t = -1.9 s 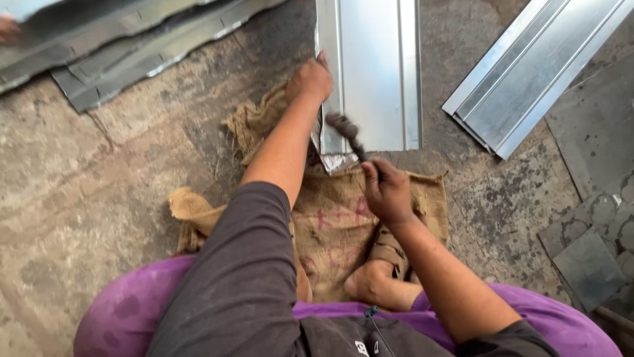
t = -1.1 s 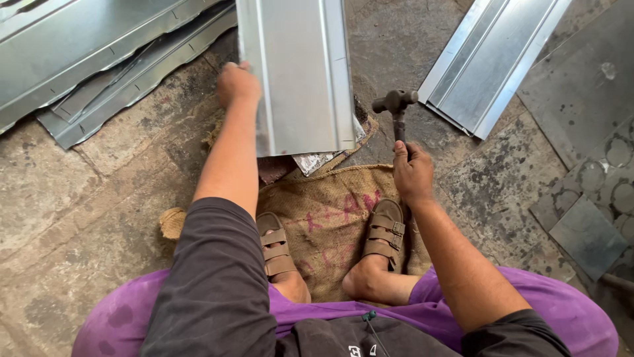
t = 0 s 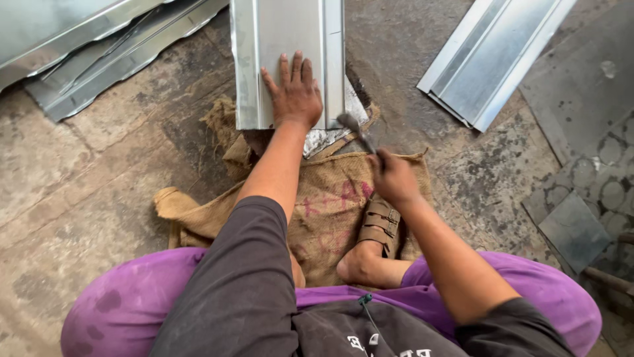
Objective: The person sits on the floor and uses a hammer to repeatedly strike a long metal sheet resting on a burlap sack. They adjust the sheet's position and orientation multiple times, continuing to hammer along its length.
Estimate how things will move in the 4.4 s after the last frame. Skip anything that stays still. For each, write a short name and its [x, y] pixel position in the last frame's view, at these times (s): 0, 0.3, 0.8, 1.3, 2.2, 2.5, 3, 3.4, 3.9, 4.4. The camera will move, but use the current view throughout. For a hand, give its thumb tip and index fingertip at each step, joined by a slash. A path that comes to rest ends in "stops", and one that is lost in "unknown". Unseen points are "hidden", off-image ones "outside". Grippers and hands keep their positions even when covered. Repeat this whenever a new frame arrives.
ball-peen hammer: [363, 138] [543, 103] [452, 80] [413, 89] [377, 146] [389, 118] [378, 115] [379, 124] stops
long ribbed metal sheet with crimped edges: [288, 32] [288, 33] [284, 24] [282, 23] outside outside outside outside outside outside
left hand: [315, 82]/[306, 56] [314, 81]/[305, 56] [310, 82]/[302, 55] [308, 84]/[299, 59] [303, 85]/[294, 63] [307, 87]/[298, 65] [309, 89]/[302, 67] [344, 117]/[307, 72] [319, 120]/[308, 87] [322, 145]/[313, 109]
right hand: [378, 142]/[375, 139] [464, 161]/[461, 134] [433, 140]/[419, 139] [407, 142]/[401, 138] [382, 164]/[381, 155] [394, 142]/[387, 143] [382, 141]/[377, 143] [378, 144]/[378, 148] stops

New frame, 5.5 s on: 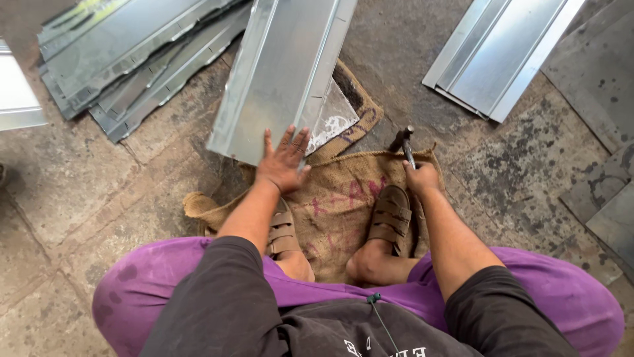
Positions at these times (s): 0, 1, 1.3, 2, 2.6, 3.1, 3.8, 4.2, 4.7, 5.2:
ball-peen hammer: [407, 150] [370, 101] [496, 45] [610, 93] [625, 80] [430, 27] [434, 106] [399, 100] [399, 54] [454, 159]
long ribbed metal sheet with crimped edges: [297, 42] [331, 35] [341, 31] [343, 26] [340, 25] [341, 25] [341, 31] [341, 32] [342, 25] [346, 33]
left hand: [309, 165]/[308, 132] [304, 167]/[315, 137] [305, 164]/[317, 135] [306, 162]/[317, 132] [304, 162]/[315, 131] [304, 165]/[315, 134] [303, 165]/[314, 134] [304, 166]/[315, 133] [296, 166]/[311, 133] [287, 170]/[300, 136]
right hand: [404, 161]/[411, 168] [374, 123]/[378, 116] [472, 74]/[455, 78] [498, 109]/[481, 98] [536, 118]/[509, 80] [424, 94]/[413, 107] [404, 135]/[397, 120] [385, 134]/[384, 134] [396, 108]/[394, 112] [399, 138]/[403, 126]

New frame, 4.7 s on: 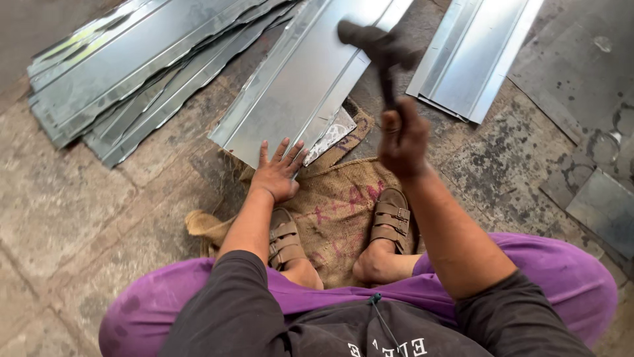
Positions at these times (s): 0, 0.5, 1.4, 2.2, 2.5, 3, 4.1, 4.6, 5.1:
ball-peen hammer: [385, 71] [444, 161] [347, 135] [387, 152] [387, 165] [394, 165] [375, 117] [552, 147] [572, 67]
long ribbed metal sheet with crimped edges: [327, 52] [331, 59] [348, 44] [352, 54] [338, 62] [315, 86] [327, 78] [333, 80] [334, 76]
left hand: [293, 184]/[305, 151] [285, 189]/[294, 155] [287, 181]/[298, 151] [280, 170]/[288, 130] [282, 143]/[304, 120] [219, 183]/[253, 147] [263, 162]/[259, 129] [265, 156]/[263, 126] [262, 161]/[261, 127]
right hand: [388, 118]/[385, 124] [392, 146]/[394, 135] [361, 153]/[370, 150] [395, 166]/[401, 166] [397, 182]/[402, 179] [397, 182]/[407, 180] [384, 136]/[387, 131] [497, 170]/[479, 131] [533, 123]/[498, 99]

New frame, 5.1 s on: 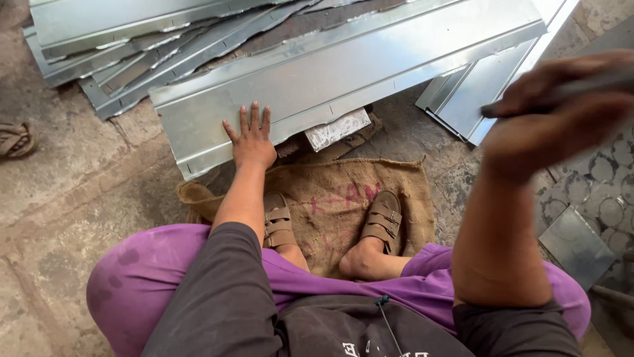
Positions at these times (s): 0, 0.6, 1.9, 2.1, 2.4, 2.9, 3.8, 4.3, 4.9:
ball-peen hammer: [599, 84] [540, 83] [519, 185] [368, 119] [529, 115] [461, 91] [374, 119] [372, 141] [380, 141]
long ribbed metal sheet with crimped edges: [349, 73] [350, 76] [346, 77] [346, 76] [344, 78] [343, 79] [344, 76] [333, 82] [319, 89]
left hand: [261, 142]/[266, 108] [263, 147]/[266, 110] [260, 146]/[263, 109] [260, 146]/[261, 108] [262, 149]/[261, 108] [261, 148]/[262, 109] [257, 147]/[258, 111] [226, 149]/[237, 118] [263, 137]/[294, 111]
right hand: [557, 129]/[524, 107] [457, 144]/[444, 132] [436, 158]/[431, 147] [375, 145]/[379, 151] [439, 142]/[427, 133] [413, 144]/[400, 141] [369, 160]/[370, 165] [377, 165]/[383, 171] [383, 163]/[385, 175]

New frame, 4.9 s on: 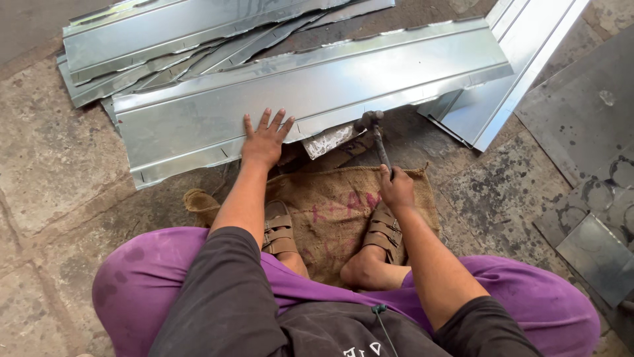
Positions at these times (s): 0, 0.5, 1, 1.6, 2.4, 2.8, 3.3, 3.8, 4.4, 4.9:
ball-peen hammer: [379, 142] [379, 137] [464, 53] [378, 87] [550, 114] [387, 88] [360, 136] [371, 134] [372, 135] [441, 155]
long ribbed metal sheet with crimped edges: [317, 93] [308, 100] [287, 106] [289, 103] [295, 105] [289, 98] [290, 101] [292, 105] [297, 105] [303, 100]
left hand: [264, 141]/[293, 116] [232, 159]/[264, 131] [267, 145]/[291, 121] [264, 145]/[289, 117] [267, 146]/[288, 117] [271, 143]/[283, 114] [271, 152]/[279, 111] [272, 156]/[274, 113] [259, 168]/[271, 117] [271, 164]/[275, 114]
right hand: [382, 164]/[386, 176] [389, 159]/[397, 168] [448, 118]/[436, 128] [390, 139]/[384, 153] [482, 133]/[464, 122] [388, 140]/[389, 146] [370, 161]/[373, 163] [371, 161]/[376, 157] [385, 152]/[389, 150] [400, 155]/[402, 153]

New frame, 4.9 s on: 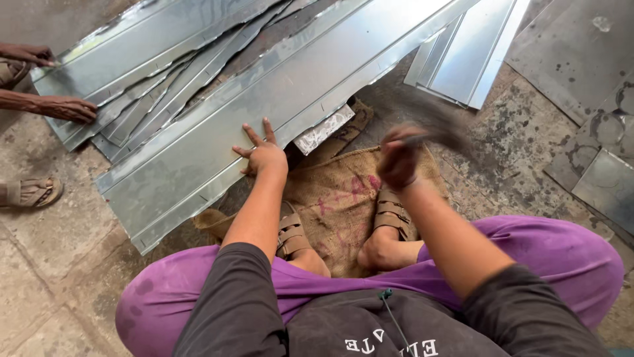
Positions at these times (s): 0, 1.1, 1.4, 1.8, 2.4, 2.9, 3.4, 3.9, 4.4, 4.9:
ball-peen hammer: [431, 134] [336, 125] [419, 108] [359, 121] [375, 163] [377, 184] [381, 193] [381, 193] [381, 193] hidden
long ribbed metal sheet with crimped edges: [287, 101] [277, 104] [279, 103] [270, 114] [264, 111] [276, 110] [294, 96] [300, 93] [106, 38] [189, 12]
left hand: [267, 170]/[263, 120] [259, 178]/[259, 123] [261, 170]/[258, 119] [260, 163]/[257, 122] [250, 159]/[250, 130] [281, 165]/[277, 151] [237, 176]/[240, 188] [215, 163]/[211, 165] [47, 119]/[42, 117] [176, 149]/[172, 153]
right hand: [392, 140]/[393, 138] [358, 153]/[364, 151] [389, 130]/[389, 128] [372, 148]/[378, 146] [375, 179]/[382, 175] [378, 161]/[382, 156] [361, 83]/[359, 89] [352, 77]/[351, 72] outside [329, 73]/[326, 72]

